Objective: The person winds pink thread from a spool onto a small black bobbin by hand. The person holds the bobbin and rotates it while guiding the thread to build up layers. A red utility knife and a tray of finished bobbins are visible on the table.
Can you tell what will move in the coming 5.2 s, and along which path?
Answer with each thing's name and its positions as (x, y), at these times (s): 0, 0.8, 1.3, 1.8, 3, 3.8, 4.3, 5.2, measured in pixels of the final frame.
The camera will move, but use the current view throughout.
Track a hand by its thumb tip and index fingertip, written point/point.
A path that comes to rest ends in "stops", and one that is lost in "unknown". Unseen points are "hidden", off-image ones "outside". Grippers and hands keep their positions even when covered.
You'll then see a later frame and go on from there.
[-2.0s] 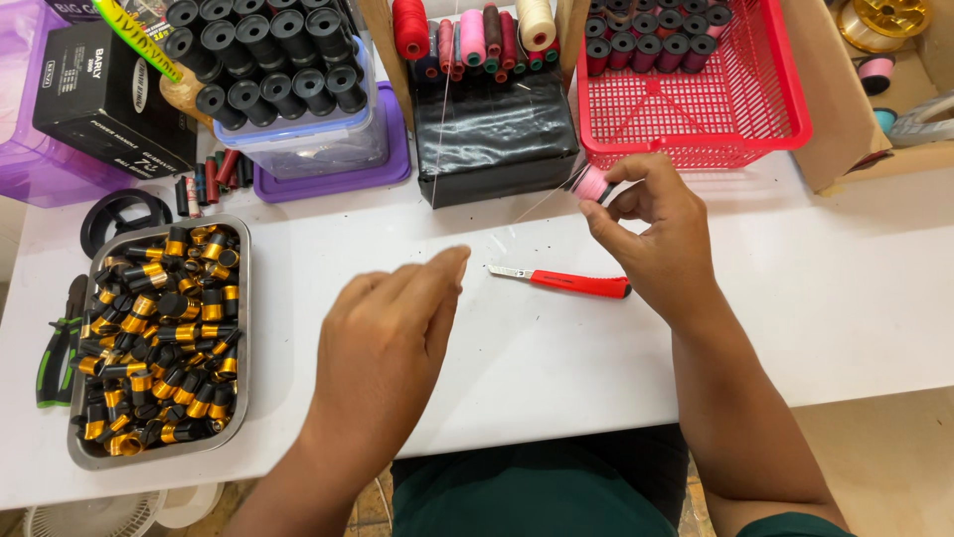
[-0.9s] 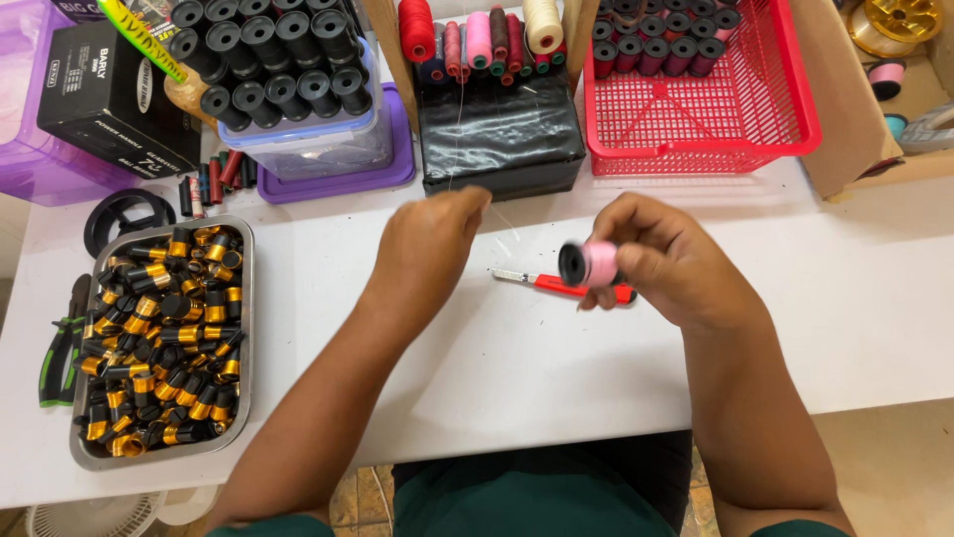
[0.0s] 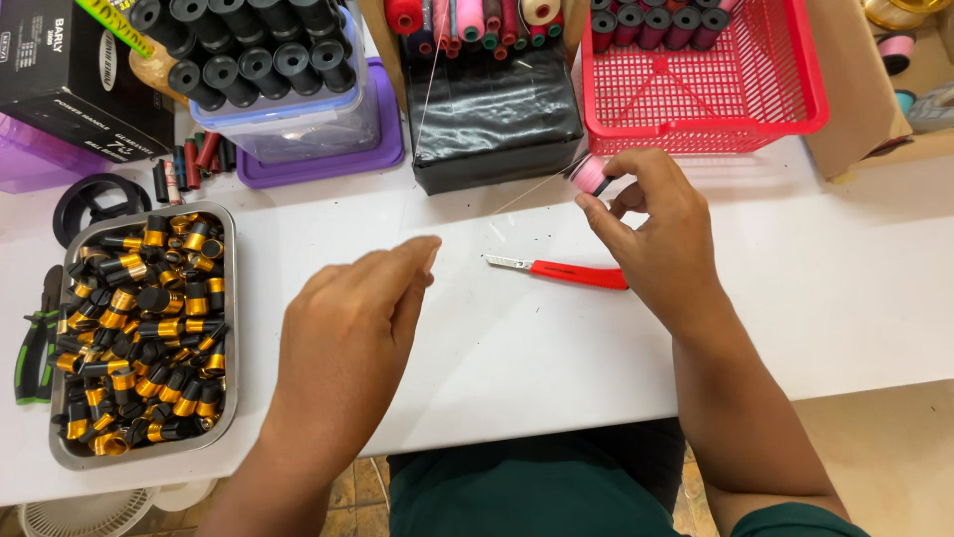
black bobbin with pink thread: (589, 173) (593, 189) (573, 270) (557, 216) (582, 203) (562, 205) (601, 164) (617, 185)
left hand: (416, 274)/(432, 247) (445, 266)/(454, 252) (454, 197)/(464, 194) (428, 206)/(447, 199) (441, 255)/(451, 242) (444, 191)/(460, 172) (432, 265)/(447, 246) (467, 224)/(479, 208)
right hand: (583, 200)/(608, 178) (612, 197)/(614, 174) (594, 270)/(576, 245) (562, 242)/(570, 209) (609, 207)/(600, 189) (564, 229)/(577, 211) (595, 189)/(620, 173) (650, 193)/(636, 174)

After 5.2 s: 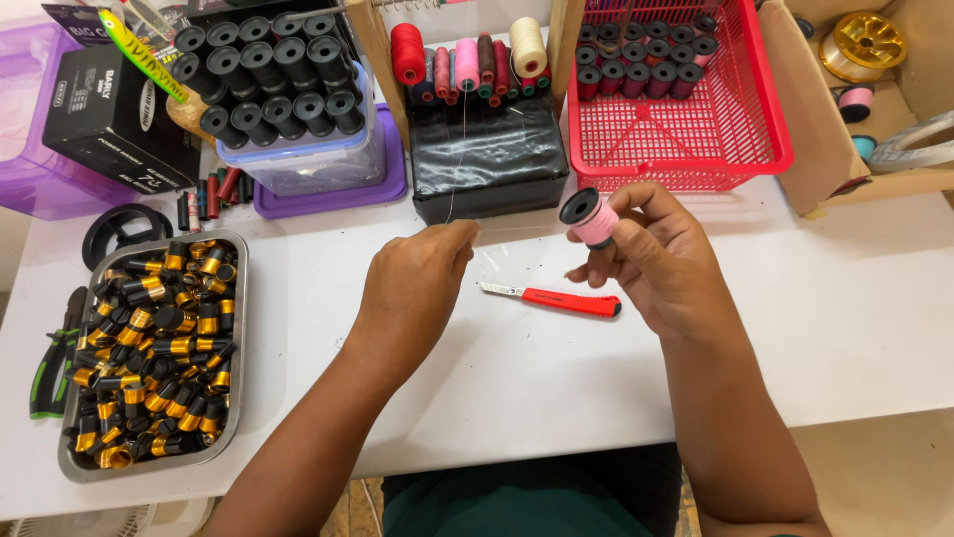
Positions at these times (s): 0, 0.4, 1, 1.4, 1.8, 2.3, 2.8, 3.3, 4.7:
black bobbin with pink thread: (590, 218) (556, 292) (560, 220) (581, 204) (590, 208) (597, 219) (556, 290) (556, 230) (536, 252)
left hand: (460, 252)/(471, 238) (469, 201)/(476, 214) (436, 267)/(452, 243) (437, 289)/(451, 268) (453, 274)/(467, 261) (475, 250)/(491, 237) (502, 190)/(505, 204) (490, 235)/(504, 229) (517, 271)/(521, 231)
right hand: (618, 224)/(608, 208) (573, 288)/(559, 268) (558, 246)/(580, 226) (577, 231)/(604, 212) (610, 217)/(616, 201) (630, 224)/(615, 210) (577, 286)/(565, 268) (559, 254)/(578, 237) (557, 235)/(544, 240)

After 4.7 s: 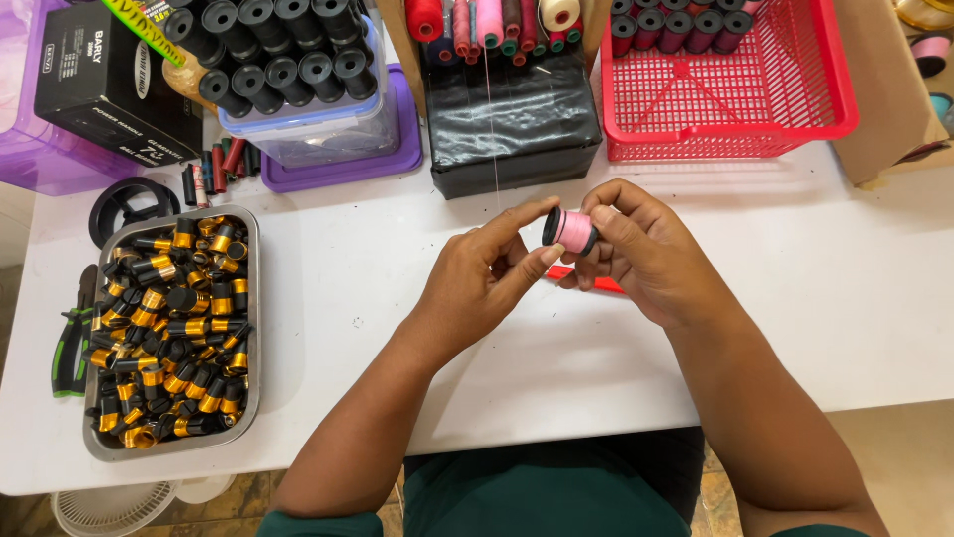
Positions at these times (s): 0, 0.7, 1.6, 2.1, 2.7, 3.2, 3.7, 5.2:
black bobbin with pink thread: (571, 230) (554, 228) (574, 213) (564, 213) (574, 208) stops
left hand: (551, 251)/(555, 207) (529, 236)/(545, 224) (542, 262)/(553, 230) (539, 259)/(548, 216) (544, 263)/(556, 212) (548, 264)/(555, 210) (543, 259)/(550, 205) (547, 256)/(555, 206)
right hand: (596, 211)/(579, 216) (558, 245)/(545, 213) (565, 223)/(560, 193) (576, 215)/(554, 195) (577, 221)/(565, 182) (568, 215)/(564, 190) (575, 218)/(564, 181) (568, 229)/(565, 187)

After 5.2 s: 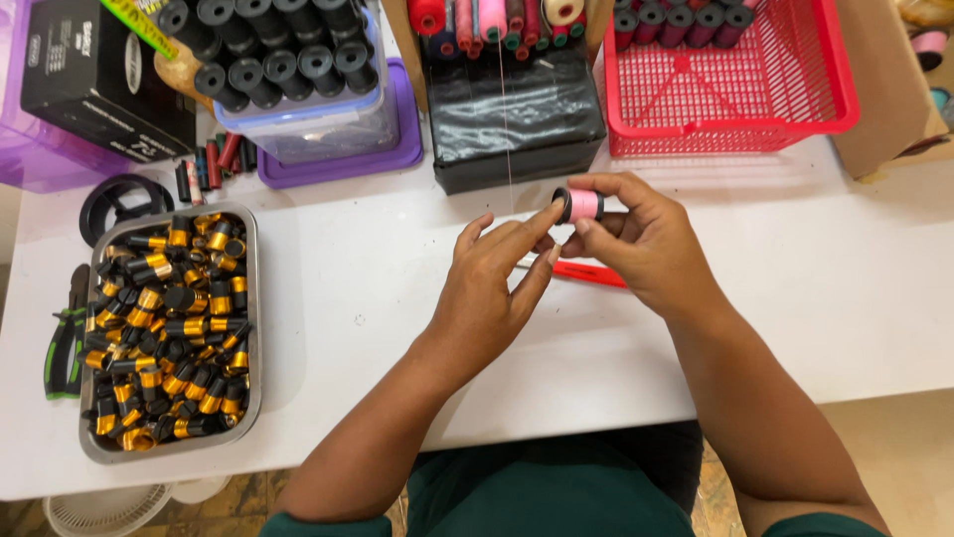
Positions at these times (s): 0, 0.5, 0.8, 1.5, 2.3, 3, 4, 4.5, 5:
black bobbin with pink thread: (578, 204) (577, 205) (579, 203) (581, 203) (572, 208) (566, 209) (565, 159) (564, 158) (566, 174)
left hand: (556, 254)/(565, 203) (541, 245)/(550, 207) (549, 249)/(557, 208) (553, 245)/(563, 205) (539, 243)/(556, 198) (535, 244)/(551, 202) (540, 215)/(545, 182) (532, 219)/(536, 182) (533, 221)/(541, 188)
right hand: (576, 226)/(572, 184) (580, 216)/(577, 186) (578, 222)/(578, 182) (573, 229)/(579, 179) (567, 228)/(569, 176) (568, 227)/(556, 182) (571, 178)/(564, 139) (567, 178)/(565, 133) (571, 195)/(568, 153)

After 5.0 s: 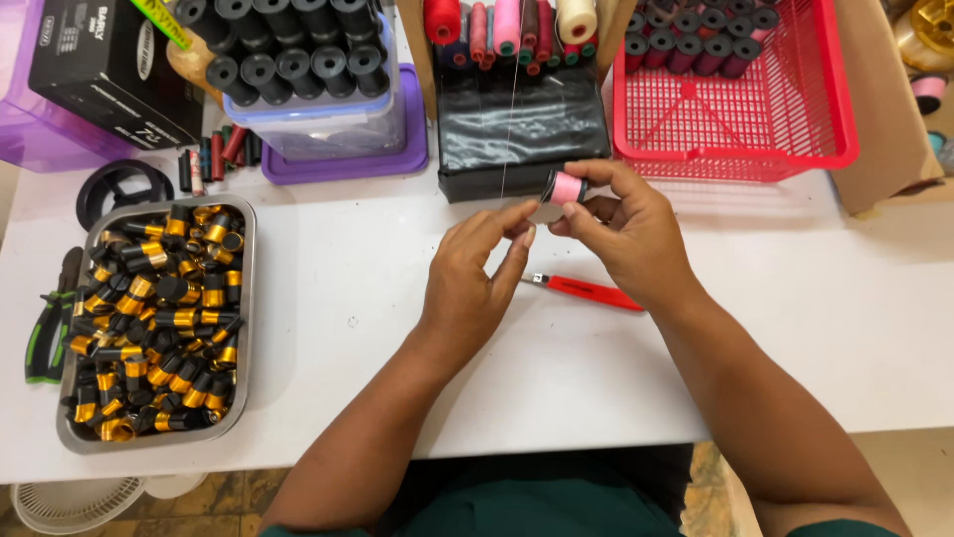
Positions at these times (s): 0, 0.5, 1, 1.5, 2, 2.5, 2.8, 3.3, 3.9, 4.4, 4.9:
black bobbin with pink thread: (565, 188) (565, 191) (566, 190) (576, 180) (577, 191) (557, 269) (557, 312) (584, 208) (558, 218) (587, 185) (626, 162)
left hand: (529, 234)/(538, 201) (530, 241)/(537, 208) (537, 244)/(543, 207) (543, 251)/(549, 207) (541, 250)/(542, 197) (524, 222)/(539, 184) (494, 49)/(507, 21) (427, 178)/(428, 151) (327, 34)/(387, 61) (351, 257)/(401, 267) (464, 358)/(485, 338)
right hand: (568, 210)/(568, 167) (568, 210)/(569, 170) (570, 211)/(571, 172) (580, 201)/(581, 159) (585, 210)/(581, 169) (570, 285)/(552, 239) (573, 324)/(545, 303) (590, 232)/(600, 204) (572, 229)/(563, 219) (590, 208)/(600, 179) (633, 172)/(649, 154)

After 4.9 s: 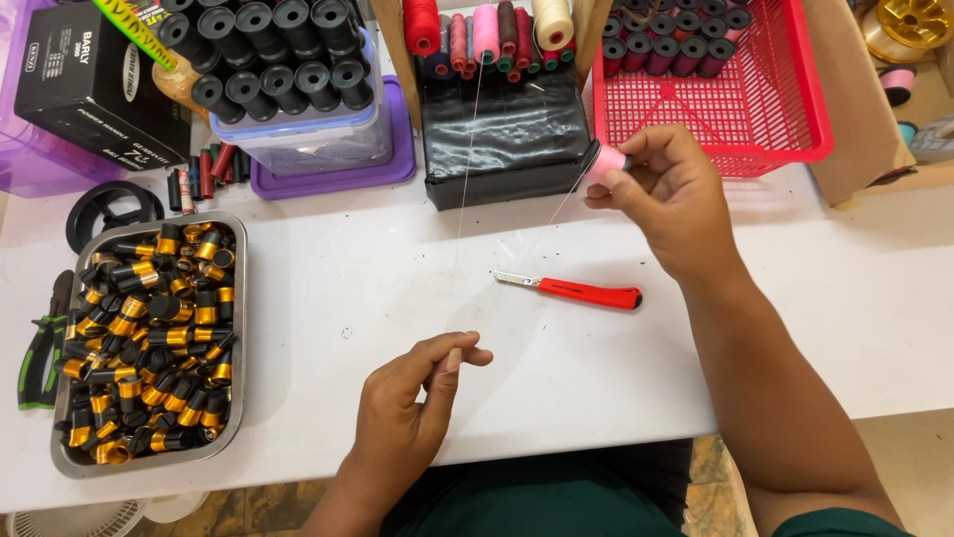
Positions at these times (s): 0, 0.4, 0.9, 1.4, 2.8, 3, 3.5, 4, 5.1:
black bobbin with pink thread: (604, 164) (627, 154) (632, 190) (566, 286) (595, 262) (561, 299) (599, 193) (621, 182) (569, 238)
left hand: (453, 361)/(473, 340) (467, 348)/(474, 329) (449, 254)/(452, 249) (464, 71)/(468, 74) (476, 227)/(479, 221) (477, 151)/(478, 151) (471, 288)/(476, 282) (488, 307)/(494, 306) (444, 120)/(462, 131)
right hand: (611, 174)/(625, 155) (642, 155)/(650, 148) (661, 183)/(645, 172) (578, 303)/(568, 279) (620, 263)/(604, 234) (571, 315)/(561, 286) (603, 216)/(616, 192) (631, 192)/(648, 177) (577, 257)/(585, 236)

